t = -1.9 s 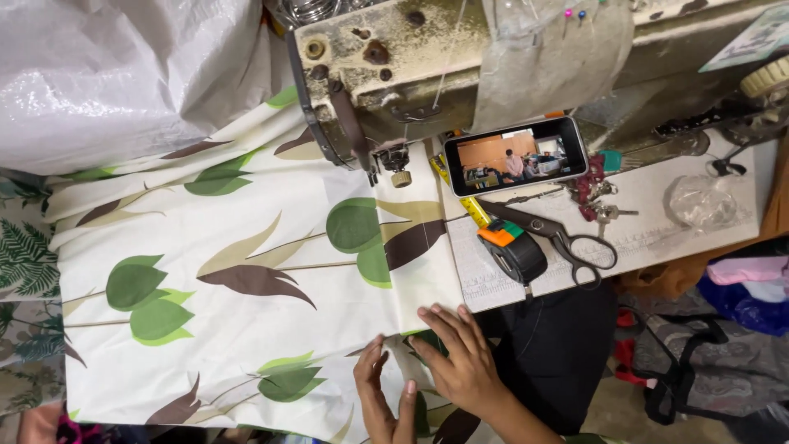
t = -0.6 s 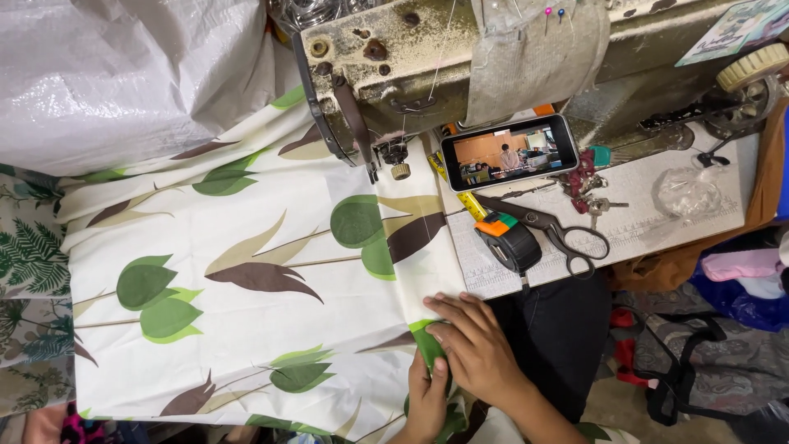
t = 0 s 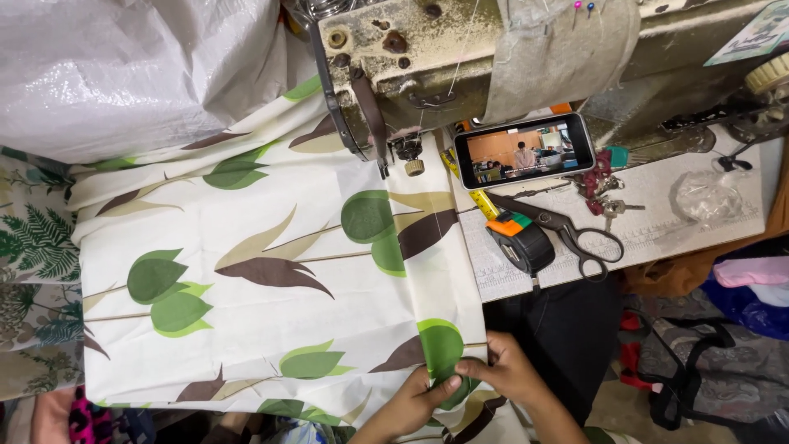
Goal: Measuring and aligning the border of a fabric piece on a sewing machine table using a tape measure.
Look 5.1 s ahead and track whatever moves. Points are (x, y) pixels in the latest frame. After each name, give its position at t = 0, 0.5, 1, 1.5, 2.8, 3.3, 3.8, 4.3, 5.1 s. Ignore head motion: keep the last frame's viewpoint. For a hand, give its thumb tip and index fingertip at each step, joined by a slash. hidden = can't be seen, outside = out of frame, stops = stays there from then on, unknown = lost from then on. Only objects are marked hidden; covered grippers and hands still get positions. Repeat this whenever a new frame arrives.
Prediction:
white leaf-print fabric: (290, 274) (291, 273) (290, 272) (290, 269) (276, 267) (274, 269) (275, 269) stops
black, orange and green tape measure: (521, 242) (521, 242) (521, 242) (521, 242) (556, 274) (540, 275) (539, 277) (534, 255) (521, 250)
left hand: (456, 377)/(467, 376) (207, 315)/(210, 287) (422, 333)/(409, 322) (432, 331)/(420, 322) (428, 327)/(434, 324) (429, 331)/(439, 330) (429, 331)/(440, 326) (430, 327)/(440, 319) (328, 359)/(322, 328)
right hand: (454, 367)/(455, 355) (457, 388)/(461, 381) (460, 389)/(467, 393) (487, 291)/(539, 228) (560, 295)/(567, 247) (545, 293)/(537, 250) (546, 294)/(537, 252) (522, 275)/(555, 239) (412, 328)/(412, 305)

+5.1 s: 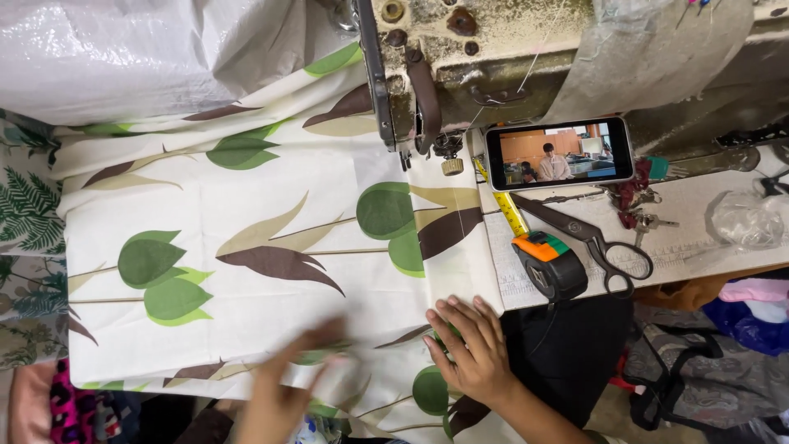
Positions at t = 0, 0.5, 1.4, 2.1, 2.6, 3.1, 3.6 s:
left hand: (335, 365)/(330, 330) (179, 285)/(139, 254) (181, 274)/(137, 243) (178, 253)/(134, 225) (178, 233)/(135, 205) (175, 205)/(132, 180) (174, 189)/(130, 165)
right hand: (427, 337)/(430, 313) (431, 335)/(433, 316) (430, 331)/(432, 313) (413, 321)/(422, 294) (405, 297)/(415, 270) (398, 277)/(411, 246) (393, 254)/(410, 217)

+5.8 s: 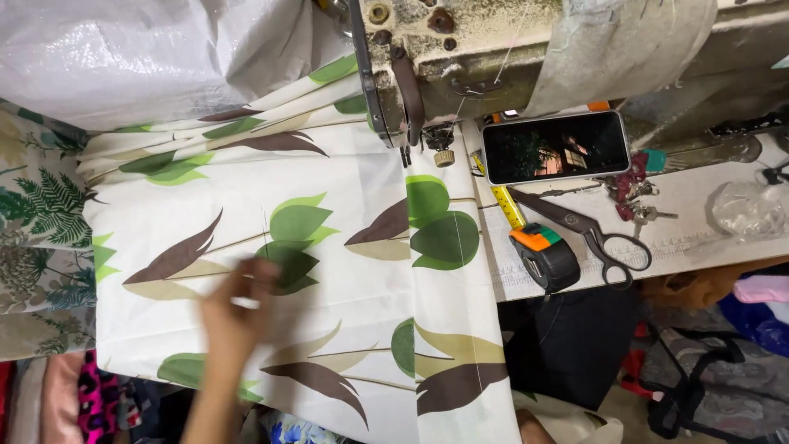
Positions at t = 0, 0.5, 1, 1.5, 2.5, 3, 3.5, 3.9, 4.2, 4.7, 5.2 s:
white leaf-print fabric: hidden (314, 261) (314, 263) (310, 262) (291, 254) (289, 252) (290, 252) (290, 251) (290, 253) (288, 256) (291, 262)
black, orange and green tape measure: (545, 257) (545, 257) (545, 257) (545, 257) (582, 283) (564, 268) (565, 272) (572, 264) (562, 253) stops
left hand: (254, 283)/(262, 264) (430, 295)/(432, 273) (452, 327)/(451, 308) (448, 331)/(454, 320) (447, 332)/(454, 322) (447, 330)/(455, 322) (448, 330)/(455, 322) (448, 330)/(454, 320) (447, 329)/(454, 321) (444, 329)/(455, 319) (172, 301)/(157, 271)

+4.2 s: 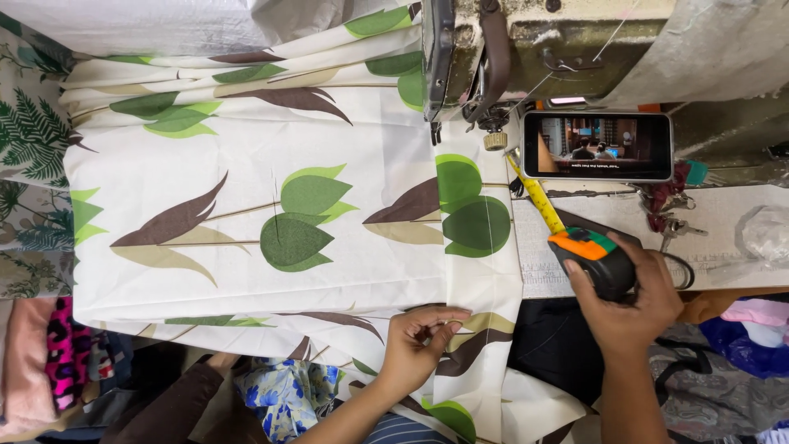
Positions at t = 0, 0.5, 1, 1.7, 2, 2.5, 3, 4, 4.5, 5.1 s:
left hand: (458, 324)/(468, 317) (456, 324)/(470, 315) (164, 263)/(148, 227) (167, 221)/(132, 186) (168, 215)/(133, 180) (167, 188)/(130, 153) (166, 159)/(131, 126) (169, 114)/(130, 89) (160, 220)/(108, 191) (197, 103)/(140, 78)
right hand: (571, 259)/(613, 236) (462, 319)/(473, 291) (440, 322)/(448, 294) (441, 310)/(450, 285) (441, 300)/(451, 278) (434, 279)/(447, 253) (430, 251)/(445, 221) (425, 200)/(444, 166) (459, 268)/(472, 229) (431, 384)/(429, 356)

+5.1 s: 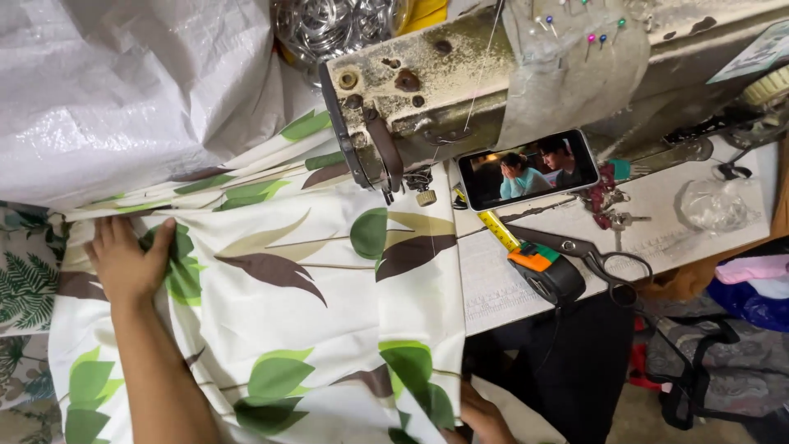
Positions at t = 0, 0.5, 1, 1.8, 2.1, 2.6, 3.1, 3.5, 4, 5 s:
white leaf-print fabric: (277, 302) (291, 305) (288, 302) (294, 304) stops
left hand: (169, 222)/(117, 213) (136, 320)/(102, 297) (259, 381)/(263, 374) outside/(451, 420) (197, 361)/(171, 342) (362, 343)/(357, 322) (422, 303)/(418, 284) (440, 377)/(435, 349) (435, 385)/(427, 366) (469, 396)/(474, 388)
right hand: (440, 429)/(432, 401) outside/(484, 430) (472, 436)/(465, 430) outside/(477, 436) outside/(493, 434) outside/(498, 442) outside outside/(499, 443) outside/(489, 438) outside/(484, 436)

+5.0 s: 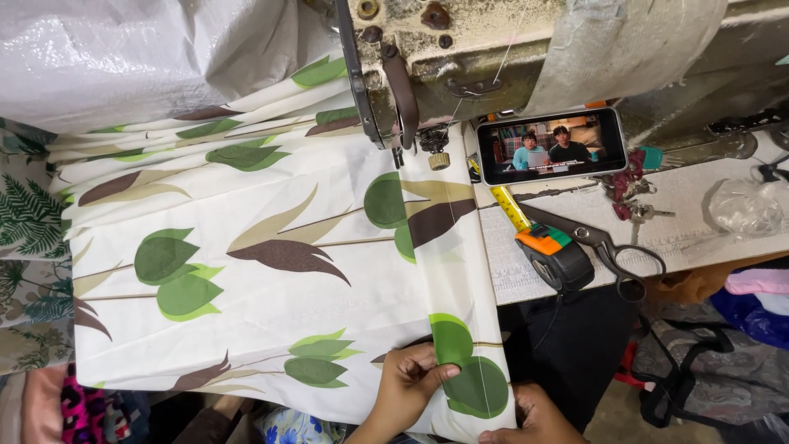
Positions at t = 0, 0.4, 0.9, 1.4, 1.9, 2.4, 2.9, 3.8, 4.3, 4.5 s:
white leaf-print fabric: (290, 259) (282, 254) (277, 253) (273, 257) (272, 257) (271, 255) (272, 255) (276, 252) (284, 248) (283, 249)
black, orange and green tape measure: (555, 255) (555, 255) (565, 272) (572, 299) (556, 269) (556, 274) (556, 273) (560, 242) stops
left hand: (459, 367)/(464, 359) (454, 357)/(459, 349) (449, 355)/(453, 347) (452, 358)/(453, 342) (450, 361)/(452, 339) (452, 360)/(453, 336) (452, 358)/(452, 336) (433, 366)/(435, 354) (145, 287)/(114, 254) (174, 275)/(134, 241)
right hand: (477, 439)/(468, 406) (524, 346)/(544, 338) (544, 280)/(583, 257) (571, 323)/(588, 272) (559, 291)/(555, 244) (564, 300)/(555, 250) (561, 300)/(557, 250) (414, 344)/(422, 298) (410, 345)/(424, 304) (408, 341)/(426, 305)

